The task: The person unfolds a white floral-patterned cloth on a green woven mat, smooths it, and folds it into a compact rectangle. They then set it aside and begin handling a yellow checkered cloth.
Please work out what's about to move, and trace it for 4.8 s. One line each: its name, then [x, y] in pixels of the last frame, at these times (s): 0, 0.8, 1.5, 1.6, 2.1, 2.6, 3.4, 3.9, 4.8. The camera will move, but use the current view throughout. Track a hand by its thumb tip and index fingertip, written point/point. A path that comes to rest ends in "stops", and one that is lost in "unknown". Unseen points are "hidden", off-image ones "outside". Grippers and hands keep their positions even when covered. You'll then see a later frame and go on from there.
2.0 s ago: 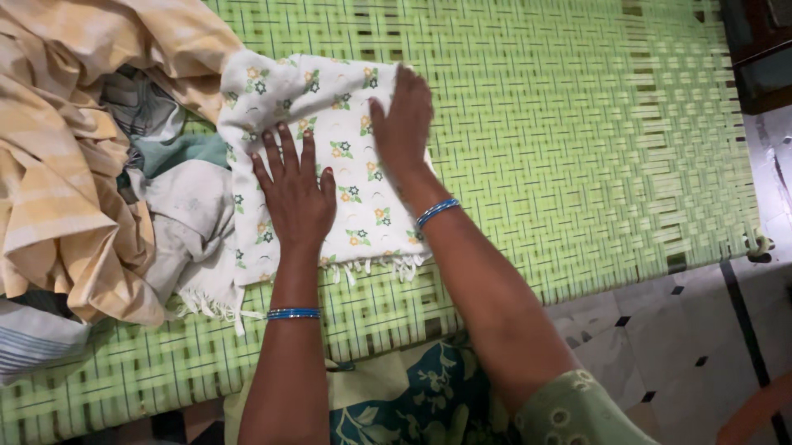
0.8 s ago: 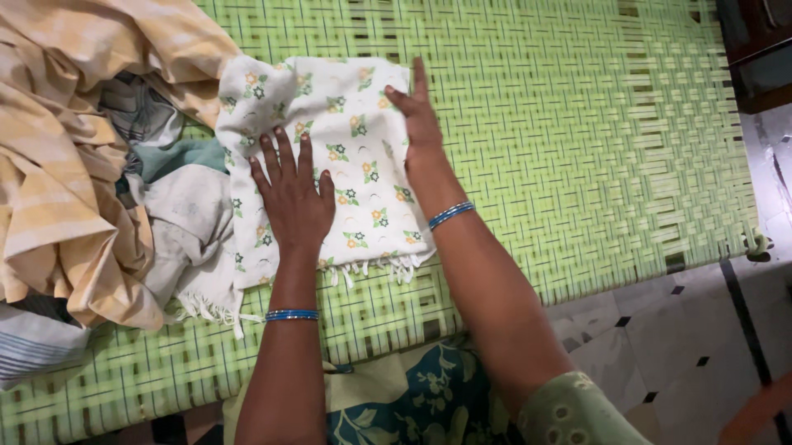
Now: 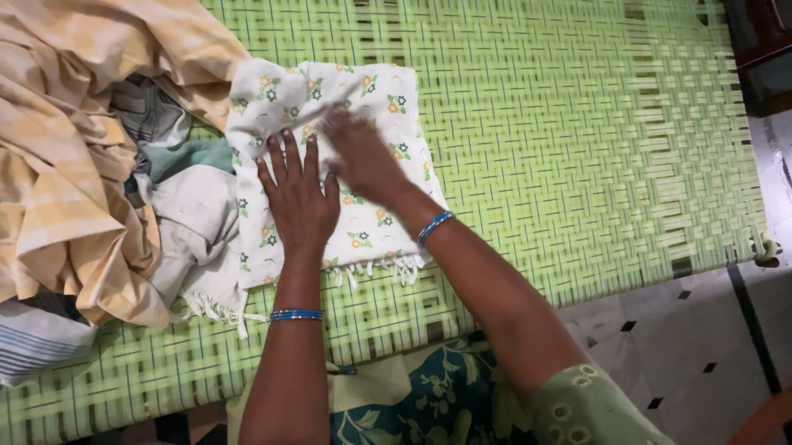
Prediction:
white floral-patterned cloth: [337, 171] [384, 191] [389, 187] [388, 186] [387, 189] [382, 190] [379, 184] stops
left hand: [327, 175]/[308, 139] [395, 199]/[371, 161] [316, 173]/[315, 159] [296, 160]/[299, 145] [340, 112]/[332, 96] [315, 119]/[311, 96] [373, 154]/[365, 119] [356, 126]/[338, 88] [328, 215]/[282, 183]
right hand: [325, 159]/[327, 118] [424, 142]/[447, 111] [325, 174]/[338, 128] [326, 174]/[337, 129] [331, 172]/[340, 129] [331, 171]/[339, 128] [346, 171]/[347, 129] [402, 133]/[419, 95] [393, 202]/[414, 168]

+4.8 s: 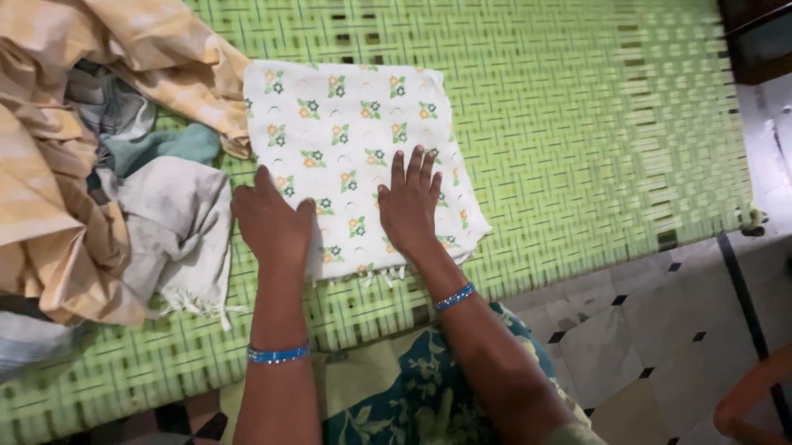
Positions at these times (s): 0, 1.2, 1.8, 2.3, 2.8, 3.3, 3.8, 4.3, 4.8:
white floral-patterned cloth: [359, 168] [348, 146] [333, 204] [343, 193] [336, 191] [373, 177] [386, 170] [523, 137] [519, 138]
left hand: [311, 207]/[260, 175] [251, 177]/[254, 160] [197, 154]/[194, 137] [333, 181]/[328, 145] [287, 170]/[262, 161] [307, 169]/[278, 152] [339, 180]/[324, 158] [343, 178]/[325, 156] [304, 164]/[282, 144]
right hand: [379, 191]/[400, 154] [367, 235]/[355, 182] [364, 231]/[340, 185] [341, 201]/[339, 163] [347, 200]/[375, 147] [389, 178]/[409, 132] [360, 201]/[340, 158] [498, 167]/[505, 120] [342, 177]/[342, 146]

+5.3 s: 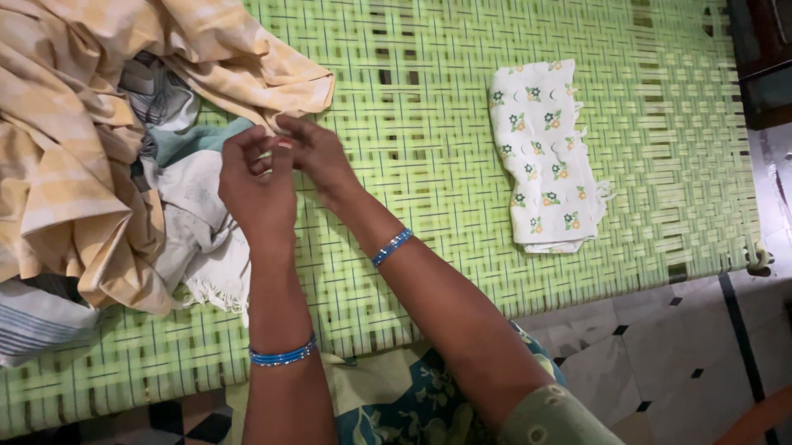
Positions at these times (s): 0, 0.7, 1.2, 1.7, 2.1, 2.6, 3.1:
yellow checkered cloth: [94, 111] [194, 121] [191, 127] [195, 125] [212, 124] [212, 128] [219, 125]
left hand: [282, 145]/[261, 130] [267, 149]/[242, 135] [297, 170]/[285, 154] [343, 174]/[339, 184] [259, 143]/[234, 125] [290, 154]/[217, 110] [339, 155]/[290, 109]
right hand: [286, 140]/[282, 120] [449, 183]/[462, 155] [372, 195]/[367, 171] [360, 173]/[361, 164] [429, 192]/[423, 182] [435, 172]/[443, 155] [376, 197]/[381, 177]

